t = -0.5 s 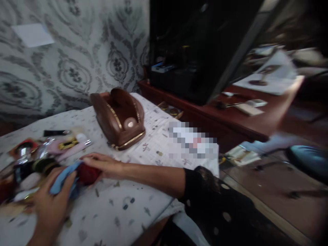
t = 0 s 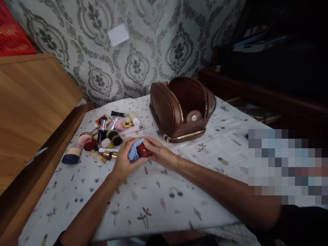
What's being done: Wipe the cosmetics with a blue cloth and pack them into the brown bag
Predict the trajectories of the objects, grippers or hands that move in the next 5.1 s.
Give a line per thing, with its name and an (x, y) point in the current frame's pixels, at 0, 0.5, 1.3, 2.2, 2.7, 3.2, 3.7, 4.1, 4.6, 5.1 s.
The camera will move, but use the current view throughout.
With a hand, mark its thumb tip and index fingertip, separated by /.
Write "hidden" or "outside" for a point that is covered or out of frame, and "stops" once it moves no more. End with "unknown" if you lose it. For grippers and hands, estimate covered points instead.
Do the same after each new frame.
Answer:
red jar with rose-gold lid: (143, 150) (140, 148) (147, 151) (145, 147) (146, 149) (143, 146) (143, 145) (145, 146) (145, 145) (143, 143)
left hand: (147, 156)/(141, 139) (140, 150)/(138, 139) unknown
right hand: (144, 142)/(139, 141) (142, 142)/(142, 144) (141, 145)/(149, 144) (145, 142)/(143, 140) (145, 138)/(146, 143) (143, 142)/(144, 142) (144, 147)/(143, 138) (143, 142)/(146, 144) (144, 142)/(144, 138) (142, 146)/(143, 136)

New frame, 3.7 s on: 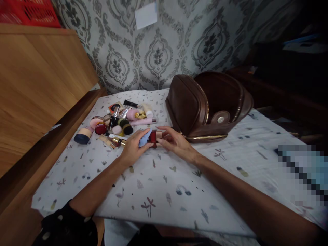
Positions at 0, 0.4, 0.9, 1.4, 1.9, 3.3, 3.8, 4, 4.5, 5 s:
blue cloth: (145, 139) (148, 141) (149, 141) (146, 139) (155, 136) hidden (138, 148) (139, 147) (142, 146) (149, 146)
red jar with rose-gold lid: (155, 138) (157, 139) (158, 139) (156, 136) (165, 137) (148, 149) (149, 149) (149, 149) (149, 149) (153, 152)
left hand: (153, 143)/(152, 130) (156, 148)/(155, 132) (155, 147)/(155, 130) (152, 143)/(153, 129) (153, 148)/(163, 136) unknown
right hand: (157, 140)/(156, 131) (158, 134)/(159, 137) (158, 135)/(157, 131) (156, 138)/(156, 129) (163, 126)/(161, 136) (145, 162)/(148, 138) (146, 163)/(148, 139) (146, 163)/(148, 138) (146, 163)/(150, 141) (145, 163)/(153, 147)

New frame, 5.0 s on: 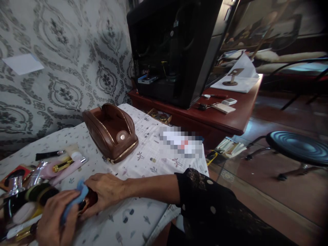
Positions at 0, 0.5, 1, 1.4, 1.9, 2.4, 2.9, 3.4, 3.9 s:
blue cloth: (76, 200) (76, 202) (80, 191) (79, 193) (84, 198) (81, 195) (85, 202) (76, 135) hidden
red jar with rose-gold lid: (88, 200) (89, 195) (92, 191) (91, 194) (88, 199) (89, 195) (91, 194) (87, 196) (86, 196)
left hand: (77, 203)/(77, 195) (84, 193)/(80, 203) (84, 192)/(83, 190) (85, 195)/(83, 193) (91, 198)/(86, 189) (87, 194)/(80, 199) (88, 197)/(85, 193) (77, 137)/(80, 122) (80, 136)/(88, 129)
right hand: (78, 224)/(86, 194) (83, 212)/(82, 194) (85, 209)/(86, 196) (83, 214)/(87, 194) (87, 215)/(88, 195) (87, 214)/(87, 196) (89, 211)/(87, 194) (85, 217)/(85, 195) (84, 218)/(85, 195)

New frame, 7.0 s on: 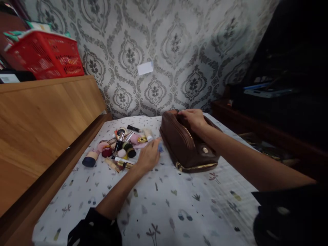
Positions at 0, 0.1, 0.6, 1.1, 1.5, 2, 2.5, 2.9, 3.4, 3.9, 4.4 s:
blue cloth: (160, 148) (150, 144) (141, 142) (133, 139) (137, 157) (128, 150) (123, 146) (116, 144) (108, 150) (99, 156) (91, 153)
round pink jar: (135, 139) (135, 139) (137, 142) (139, 146) (142, 156) stops
shiny metallic pink tube: (128, 137) (128, 137) (128, 137) (128, 137) (128, 137) (125, 134) (120, 131) (119, 129) (116, 131) stops
left hand: (156, 151)/(161, 139) (145, 146)/(149, 138) (135, 142)/(141, 135) (132, 141)/(135, 136) (138, 159)/(140, 151) (129, 150)/(131, 147) (123, 146)/(127, 143) (114, 144)/(119, 141) (107, 136)/(110, 133) (100, 153)/(102, 151) (92, 151)/(92, 149)
right hand: (181, 109)/(180, 116) (180, 108)/(181, 114) (148, 166)/(145, 163) (151, 165)/(146, 162) (149, 163)/(147, 156) (149, 166)/(146, 158) (150, 167)/(146, 159) (150, 167)/(146, 159) (149, 168)/(145, 158) (141, 164)/(140, 151) (141, 164)/(142, 151)

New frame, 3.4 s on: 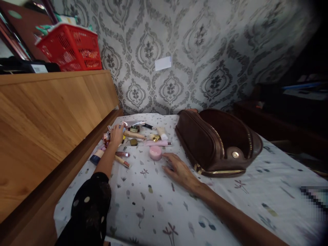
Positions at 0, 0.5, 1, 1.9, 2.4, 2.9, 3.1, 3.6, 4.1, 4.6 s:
blue cloth: (123, 144) (114, 149) (106, 146) (152, 139) (131, 147) (140, 148) (144, 149) (150, 142) (156, 151) (153, 153)
left hand: (121, 131)/(124, 128) (116, 147)/(117, 145) (107, 144)/(107, 142) (154, 140)/(156, 137) (131, 134)/(130, 132) unknown
right hand: (166, 166)/(161, 156) (156, 162)/(155, 149) (157, 161)/(157, 149) (158, 162)/(157, 150) (158, 162)/(157, 150) (158, 162)/(157, 150) (158, 162)/(157, 149) (158, 162)/(157, 149) (159, 162)/(159, 147) (157, 162)/(156, 153)

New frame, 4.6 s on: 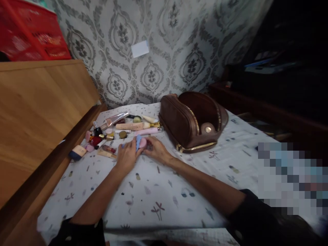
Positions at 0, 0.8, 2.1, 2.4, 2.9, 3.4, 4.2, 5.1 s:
blue cloth: (138, 142) (142, 145) hidden (141, 148) (141, 147) (143, 148) (140, 154) (141, 150)
round pink jar: (143, 143) (144, 146) (147, 151) (147, 152) (148, 151) (151, 150) (147, 153) (149, 148)
left hand: (140, 148)/(136, 138) (142, 150)/(142, 134) unknown
right hand: (142, 150)/(141, 142) (140, 154)/(143, 143) (144, 159)/(144, 141) (145, 160)/(143, 142) (145, 160)/(145, 144) (143, 158)/(147, 150) (143, 161)/(143, 148) (147, 152)/(145, 143)

